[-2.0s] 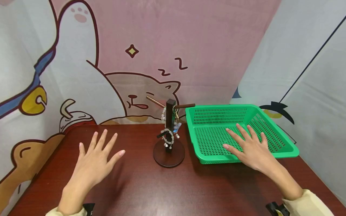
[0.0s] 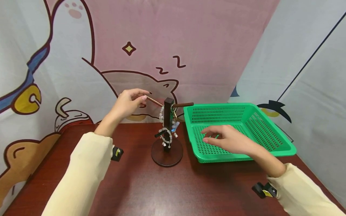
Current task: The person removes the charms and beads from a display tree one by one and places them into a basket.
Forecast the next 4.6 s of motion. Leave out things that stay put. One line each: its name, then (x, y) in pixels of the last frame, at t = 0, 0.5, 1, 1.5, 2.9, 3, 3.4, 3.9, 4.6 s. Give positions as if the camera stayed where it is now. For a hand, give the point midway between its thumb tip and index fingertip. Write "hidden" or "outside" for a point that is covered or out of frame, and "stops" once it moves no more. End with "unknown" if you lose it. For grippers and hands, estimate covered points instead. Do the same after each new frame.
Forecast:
pale beaded charm bracelet: (165, 136) (165, 136) (165, 136) (165, 136) (160, 138) (158, 139) (156, 141) (160, 150) (175, 144)
right hand: (205, 139) (184, 139) (176, 141) (173, 140) (169, 140) (168, 140) (167, 141) (168, 144) (182, 139)

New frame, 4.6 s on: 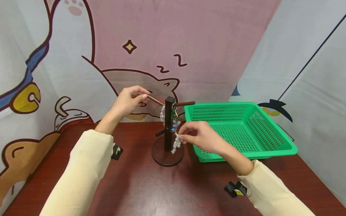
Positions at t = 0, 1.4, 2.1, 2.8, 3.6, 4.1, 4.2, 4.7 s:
pale beaded charm bracelet: (176, 143) (215, 144) (206, 150) stops
right hand: (183, 139) (224, 139) (225, 141) (217, 135) (196, 130) (186, 125) (185, 124) (180, 121)

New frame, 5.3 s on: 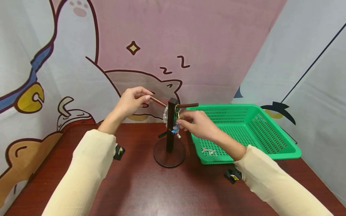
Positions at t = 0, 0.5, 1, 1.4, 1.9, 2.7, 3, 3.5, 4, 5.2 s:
blue charm keychain with gold clasp: (177, 121) (179, 121) (178, 122) (180, 122) (182, 122) (187, 122) (190, 122) (193, 121) (197, 121) (205, 126)
right hand: (182, 124) (183, 124) (183, 125) (185, 125) (188, 125) (194, 124) (197, 124) (200, 124) (203, 124) (213, 126)

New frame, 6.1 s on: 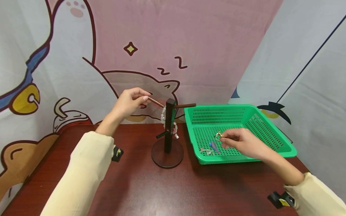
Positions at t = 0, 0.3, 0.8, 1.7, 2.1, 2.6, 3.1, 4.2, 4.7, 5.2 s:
blue charm keychain with gold clasp: (216, 142) (220, 146) (208, 154) stops
clear beaded bracelet with white charms: (175, 130) (175, 130) (175, 130) (175, 130) (175, 130) (175, 130) (175, 138) (170, 139) stops
left hand: (153, 97) (152, 97) (153, 97) (160, 126) (163, 138) (163, 138) (153, 135) (150, 128) (150, 123) (158, 119)
right hand: (225, 144) (229, 148) (231, 150) (227, 147) (220, 146) (212, 145) (209, 144) (191, 129) stops

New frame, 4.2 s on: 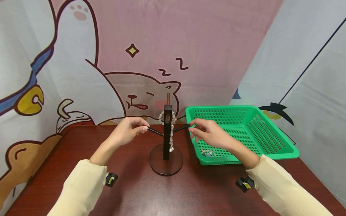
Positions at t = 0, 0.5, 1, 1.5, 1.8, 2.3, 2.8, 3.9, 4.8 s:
clear beaded bracelet with white charms: (171, 140) (170, 139) (170, 139) (170, 139) (170, 139) (169, 139) (167, 137) (166, 135) (164, 135)
left hand: (151, 129) (151, 124) (159, 119) (167, 121) (167, 122) (156, 119) (149, 108) (148, 101) (147, 101)
right hand: (192, 129) (192, 132) (191, 132) (191, 132) (192, 133) (193, 137) (194, 138) (182, 137) (175, 136)

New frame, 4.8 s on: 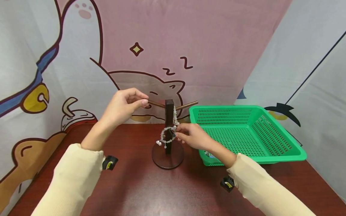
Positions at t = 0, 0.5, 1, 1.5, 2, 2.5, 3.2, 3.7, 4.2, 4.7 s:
clear beaded bracelet with white charms: (168, 135) (168, 136) (170, 135) (171, 137) (172, 139) (173, 139) (176, 145) (192, 144) (212, 143) (219, 151)
right hand: (179, 136) (180, 136) (180, 135) (182, 136) (183, 138) (183, 139) (188, 143) (204, 142) (225, 141) (229, 152)

